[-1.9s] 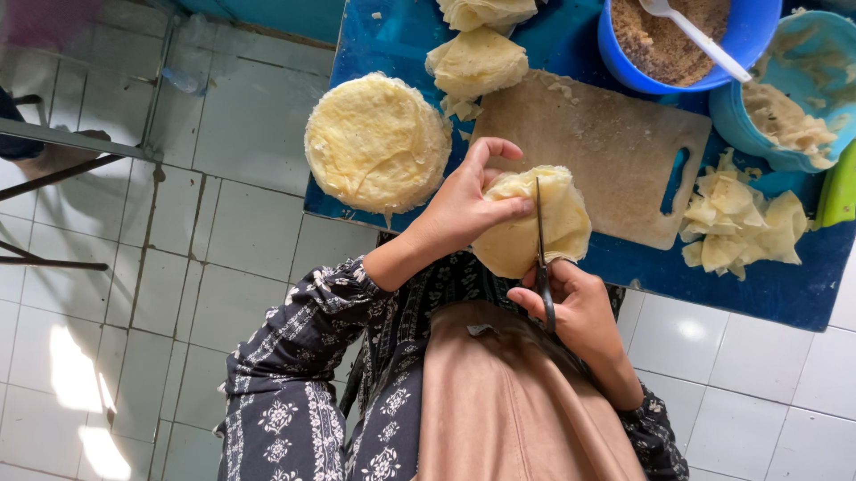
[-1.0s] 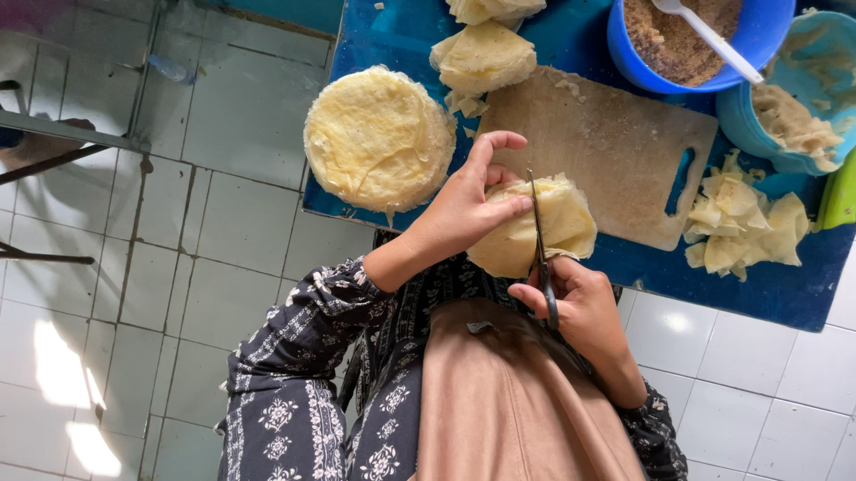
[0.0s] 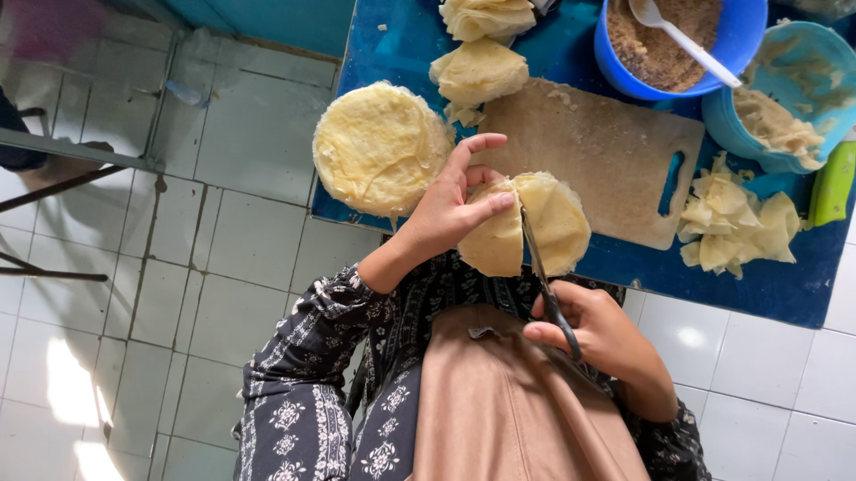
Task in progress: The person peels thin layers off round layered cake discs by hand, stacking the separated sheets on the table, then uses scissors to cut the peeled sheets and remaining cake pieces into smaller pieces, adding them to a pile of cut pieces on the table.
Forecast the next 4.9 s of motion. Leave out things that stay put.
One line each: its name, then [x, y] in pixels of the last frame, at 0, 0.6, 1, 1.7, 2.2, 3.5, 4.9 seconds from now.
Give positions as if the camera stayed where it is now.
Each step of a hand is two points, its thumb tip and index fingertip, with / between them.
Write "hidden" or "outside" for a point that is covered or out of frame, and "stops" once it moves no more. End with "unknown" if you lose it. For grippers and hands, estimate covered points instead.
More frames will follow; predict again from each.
black-handled scissors: [546, 287] [534, 256] [616, 259] [554, 211] [645, 176] [530, 293] [538, 292]
stack of thin yellow pastry sheets: [495, 234] [493, 234] [496, 236] [507, 239] [529, 212] [508, 230] [478, 249]
left hand: [510, 202]/[503, 141] [510, 202]/[502, 137] [517, 215]/[512, 145] [510, 198]/[493, 133] [508, 233]/[515, 214] [497, 230]/[501, 231] [484, 260]/[506, 232]
right hand: [529, 331]/[539, 320] [512, 287]/[524, 284] [549, 290]/[567, 263] [516, 219]/[535, 188] [578, 189]/[608, 163] [512, 321]/[527, 309] [528, 338]/[537, 324]

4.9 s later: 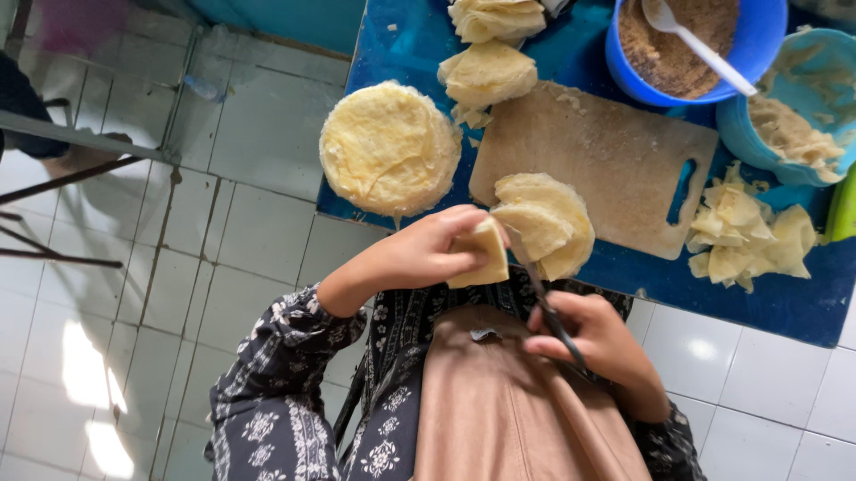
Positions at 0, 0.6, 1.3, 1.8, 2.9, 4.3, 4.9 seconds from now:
black-handled scissors: [542, 297] [657, 315] [655, 295] [658, 297] [641, 302] [505, 283] [502, 285]
stack of thin yellow pastry sheets: [481, 251] [531, 236] [421, 15] [435, 51] stops
half-round stack of yellow pastry sheets: [572, 234] [572, 234] [572, 234] [572, 234] [560, 236] [503, 227] [494, 227]
left hand: [487, 262]/[511, 235] [512, 248]/[533, 231] [428, 24]/outside [456, 192]/[473, 161] [524, 200]/[531, 188] [480, 228]/[485, 222] [481, 223]/[477, 225]
right hand: [530, 342]/[539, 329] [619, 351]/[623, 329] [624, 325]/[622, 308] [628, 331]/[625, 314] [612, 343]/[610, 323] [486, 314]/[491, 303] [478, 308]/[491, 302]

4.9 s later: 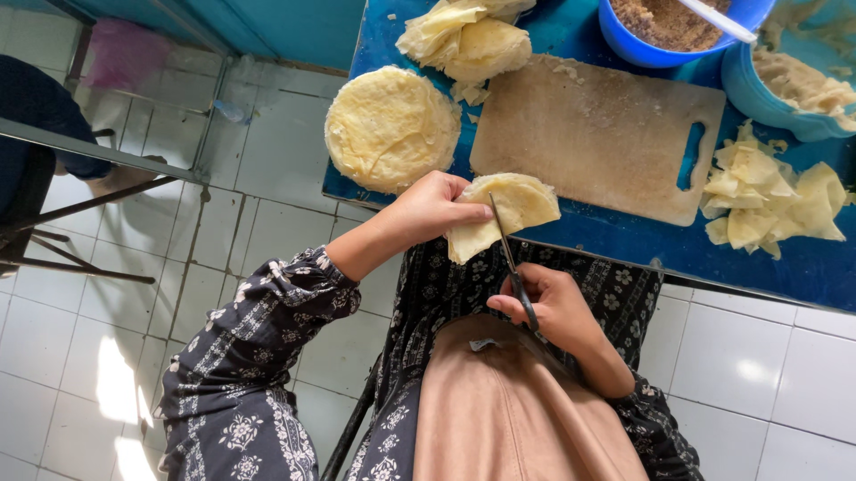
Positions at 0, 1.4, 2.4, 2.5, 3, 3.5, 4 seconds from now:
black-handled scissors: [515, 278] [575, 292] [625, 280] [625, 278] [625, 278] [629, 295] [627, 270]
half-round stack of yellow pastry sheets: [500, 208] [530, 216] [526, 197] [526, 195] [542, 160] outside outside
left hand: [490, 213]/[487, 218] [521, 237]/[529, 212] [521, 214]/[492, 186] [521, 211]/[494, 187] [547, 185]/[542, 135] outside [376, 117]/[360, 89]
right hand: [491, 301]/[505, 296] [551, 331]/[555, 315] [596, 308]/[597, 299] [595, 308]/[596, 298] [596, 305]/[598, 293] [597, 317]/[603, 303] [603, 300]/[605, 289]

